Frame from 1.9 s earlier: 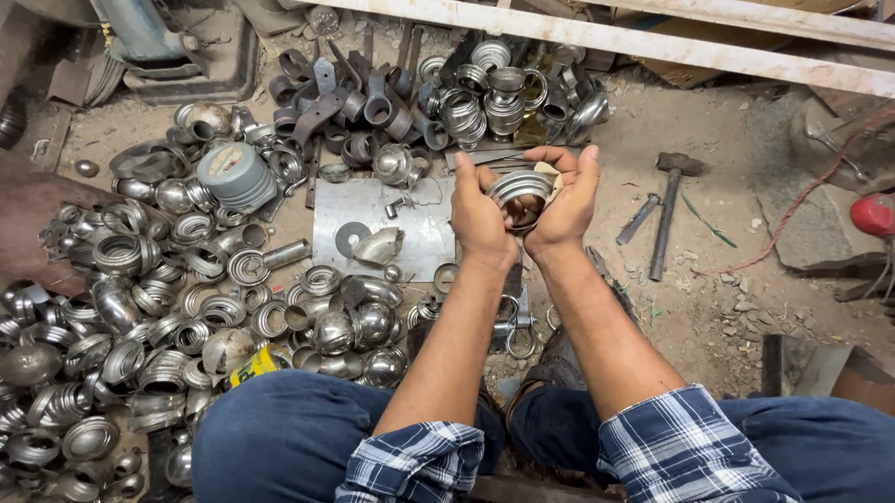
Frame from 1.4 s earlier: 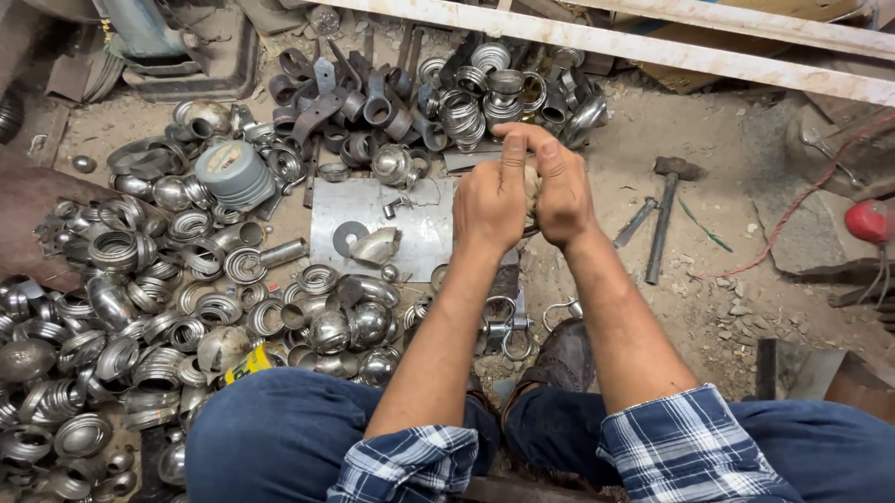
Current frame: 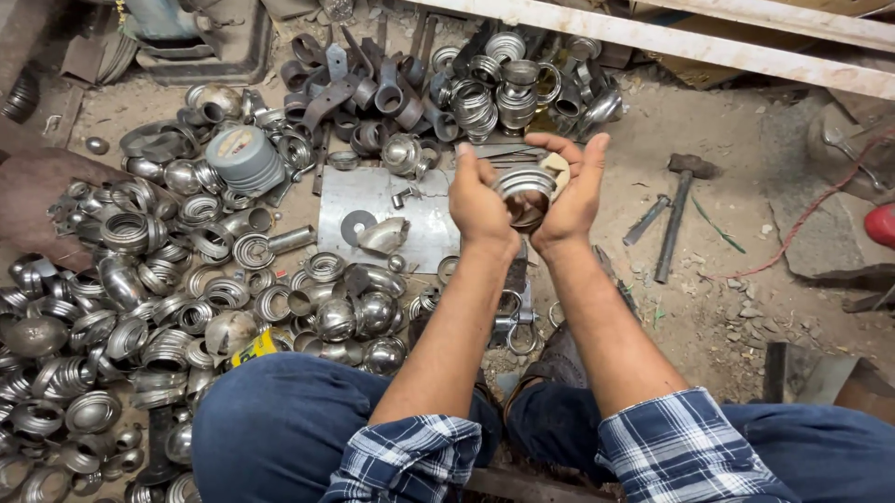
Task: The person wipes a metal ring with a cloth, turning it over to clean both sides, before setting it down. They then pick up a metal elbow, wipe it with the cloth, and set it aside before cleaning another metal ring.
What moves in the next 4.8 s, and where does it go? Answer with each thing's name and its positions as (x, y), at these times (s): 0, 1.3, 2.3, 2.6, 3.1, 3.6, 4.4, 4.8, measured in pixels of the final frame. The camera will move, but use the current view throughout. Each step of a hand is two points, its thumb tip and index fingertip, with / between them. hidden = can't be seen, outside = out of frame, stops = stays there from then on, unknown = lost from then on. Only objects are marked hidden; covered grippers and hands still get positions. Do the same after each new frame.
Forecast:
large ribbed steel ring: (523, 196) hidden (475, 186) (509, 201) (519, 206) (515, 202) (541, 206) (519, 204)
beige cloth: (555, 172) hidden (480, 200) (517, 219) (543, 181) (565, 204) (554, 260) (561, 252)
left hand: (463, 144)/(490, 178) (527, 161)/(523, 210) (447, 165)/(473, 153) (482, 169)/(511, 157) (461, 174)/(537, 173) (442, 174)/(524, 164) (480, 175)/(558, 173) (453, 171)/(533, 167)
right hand: (604, 139)/(532, 141) (548, 143)/(498, 160) (474, 205)/(474, 172) (552, 219)/(533, 212) (553, 222)/(543, 208) (578, 195)/(566, 176) (531, 225)/(533, 217) (547, 213)/(552, 217)

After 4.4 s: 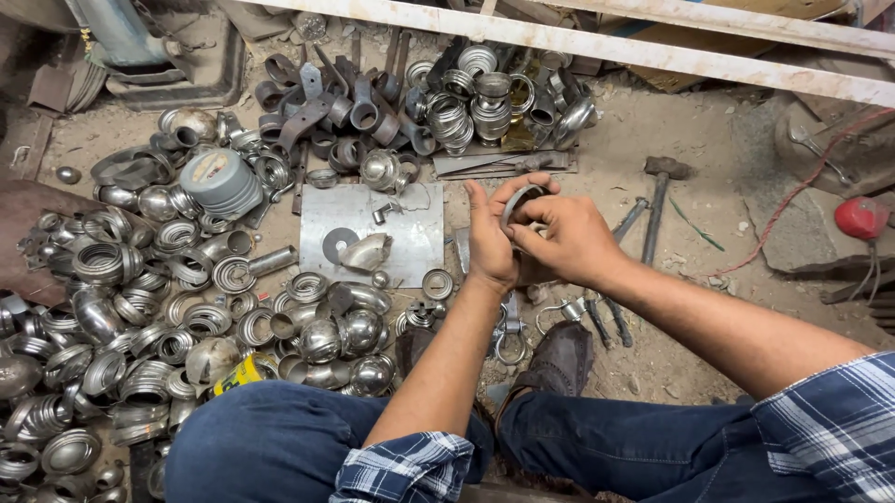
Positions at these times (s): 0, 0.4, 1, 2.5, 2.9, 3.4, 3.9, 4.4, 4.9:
large ribbed steel ring: (523, 212) (502, 211) (510, 212) (510, 225) (493, 211) (504, 200) (509, 207) (529, 211) (565, 187)
beige cloth: (538, 265) (546, 257) (546, 208) (533, 239) (506, 250) (523, 231) (539, 193) (543, 186) (570, 158)
left hand: (461, 184)/(539, 178) (435, 180)/(514, 174) (447, 184)/(511, 171) (473, 181)/(522, 186) (462, 179)/(503, 182) (484, 185)/(514, 172) (462, 175)/(486, 158) (492, 199)/(524, 162) (569, 188)/(567, 195)
right hand: (514, 231)/(516, 224) (530, 219)/(536, 222) (555, 210)/(548, 188) (555, 230)/(516, 210) (518, 261)/(495, 234) (526, 222)/(504, 188) (558, 196)/(535, 186) (557, 194)/(547, 175) (583, 169)/(577, 161)

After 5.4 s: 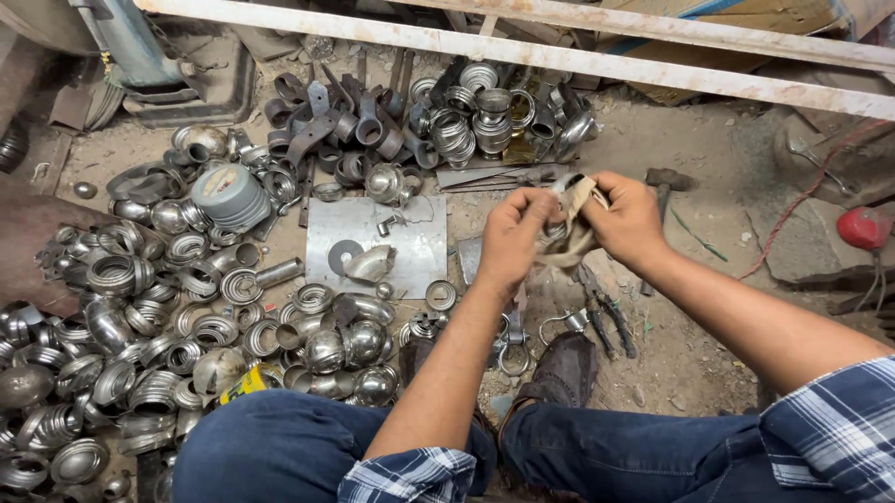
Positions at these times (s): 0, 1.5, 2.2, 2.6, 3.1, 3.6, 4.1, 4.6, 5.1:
large ribbed steel ring: (566, 200) (520, 230) (536, 225) (548, 221) (548, 223) (548, 224) (511, 201) (540, 227) (594, 220)
beige cloth: (572, 228) (543, 245) (534, 214) (559, 197) (537, 208) (553, 193) (551, 276) (570, 285) (591, 277)
left hand: (553, 202)/(558, 207) (485, 203)/(509, 228) (531, 198)/(539, 224) (526, 198)/(538, 223) (514, 195)/(524, 220) (497, 191)/(530, 234) (515, 204)/(523, 209) (544, 222)/(555, 230) (511, 247)/(515, 250)
right hand: (582, 190)/(575, 188) (545, 240)/(539, 232) (551, 237)/(551, 222) (562, 219)/(561, 196) (553, 244)/(544, 229) (562, 224)/(548, 216) (545, 275)/(541, 239) (569, 231)/(564, 228) (610, 210)/(607, 209)

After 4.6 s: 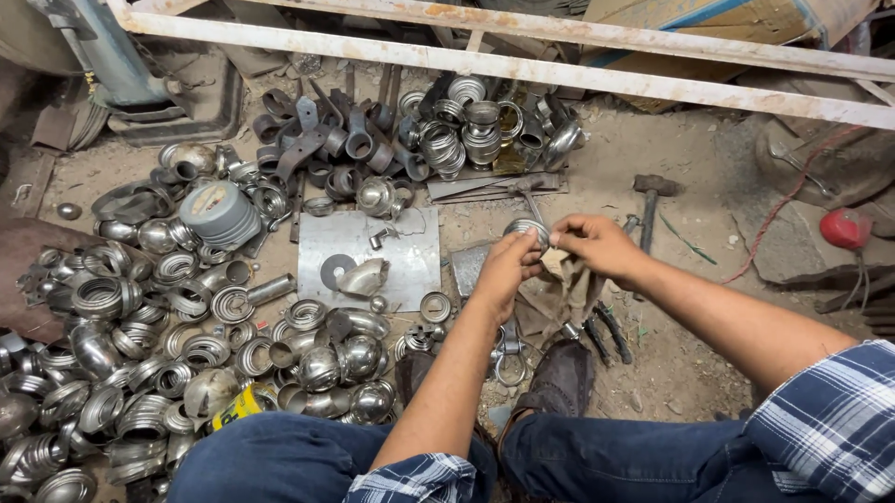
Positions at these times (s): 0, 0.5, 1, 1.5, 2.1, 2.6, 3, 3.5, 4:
large ribbed steel ring: (526, 235) (579, 226) hidden hidden hidden hidden hidden hidden hidden
beige cloth: (557, 291) (578, 283) (562, 292) (581, 286) (603, 223) (599, 223) (595, 222) (592, 227) (574, 229)
small ribbed steel ring: (435, 306) (435, 306) (435, 306) (435, 306) (425, 309) (426, 309) (427, 252) (457, 239) (503, 215)
left hand: (529, 230)/(540, 237) (498, 255)/(503, 258) (472, 256)/(477, 260) (370, 279)/(352, 260) (426, 311)/(424, 298) (417, 299)/(418, 293) (416, 243)/(412, 243) (473, 259)/(472, 239) (485, 212)/(487, 197)
right hand: (554, 238)/(550, 235) (594, 217)/(591, 216) (589, 276)/(585, 237) (631, 267)/(637, 260) (630, 169)/(619, 181) (622, 176)/(610, 188) (613, 180)/(603, 191) (608, 186)/(601, 200) (587, 190)/(581, 191)

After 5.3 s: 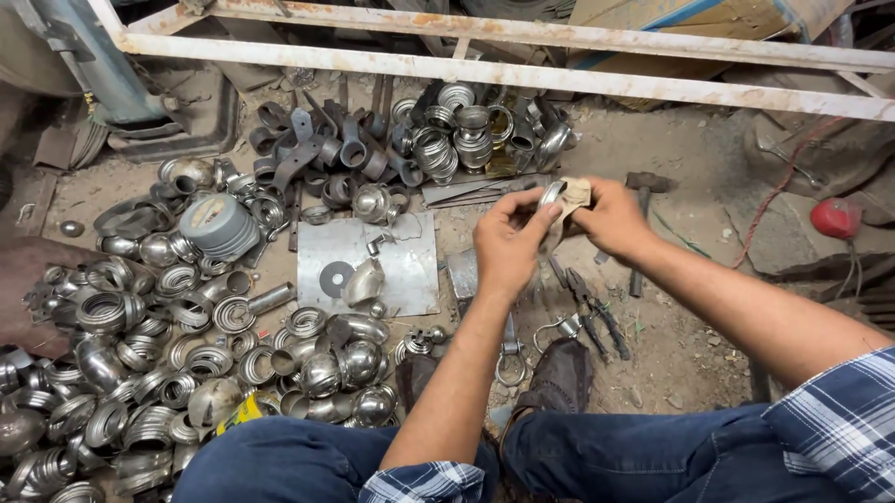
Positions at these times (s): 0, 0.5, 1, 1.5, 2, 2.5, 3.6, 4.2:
beige cloth: (569, 207) (559, 207) (555, 212) (560, 232) (551, 229) (547, 249) (552, 262) (539, 262)
small ribbed steel ring: (552, 197) (558, 207) (557, 221) (549, 214) (543, 219) (548, 224) (555, 226) (533, 204)
left hand: (555, 208)/(547, 196) (556, 223)/(552, 200) (560, 233)/(551, 218) (550, 232)/(542, 210) (543, 224)/(545, 226) (561, 234)/(562, 240) (562, 240)/(552, 238) (539, 226)/(533, 204)
right hand: (566, 208)/(567, 199) (572, 191)/(577, 179) (558, 215)/(567, 205) (545, 228)/(536, 231) (564, 207)/(575, 193) (566, 226)/(554, 211) (566, 224)/(555, 209) (550, 225)/(547, 234)

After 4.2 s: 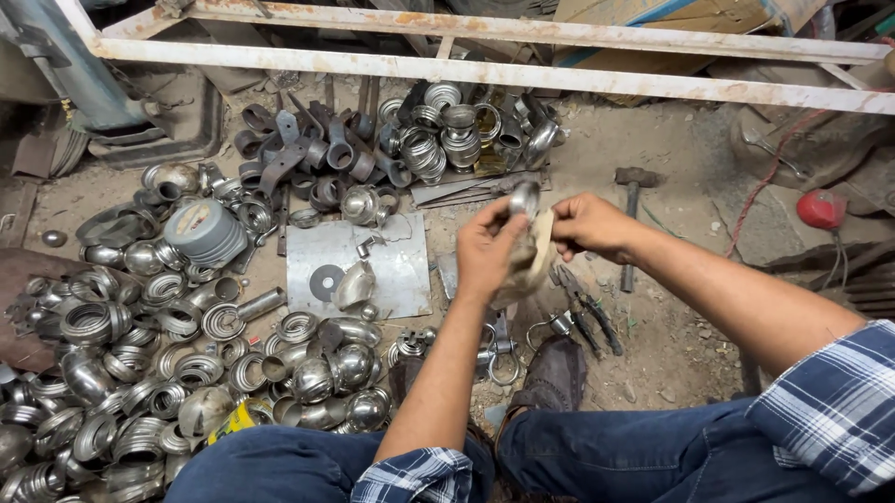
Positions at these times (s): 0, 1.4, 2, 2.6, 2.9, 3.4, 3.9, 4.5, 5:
beige cloth: (530, 258) (543, 280) (532, 245) (516, 278) (536, 265) (510, 269) (533, 261) (510, 275) (529, 272)
small ribbed steel ring: (523, 201) (519, 209) (508, 216) (496, 199) (499, 208) (493, 198) (500, 201) stops
left hand: (529, 223)/(523, 201) (536, 242)/(507, 173) (498, 202)/(518, 204) (480, 201)/(502, 187) (482, 201)/(503, 200) (476, 205)/(498, 186) (489, 207)/(501, 179) (489, 211)/(501, 182) (501, 214)/(509, 185)
right hand: (541, 222)/(538, 230) (540, 235)/(522, 229) (533, 254)/(512, 204) (521, 238)/(493, 218) (531, 225)/(503, 201) (514, 243)/(490, 232) (538, 220)/(502, 197) (519, 236)/(492, 226) (534, 224)/(513, 208)

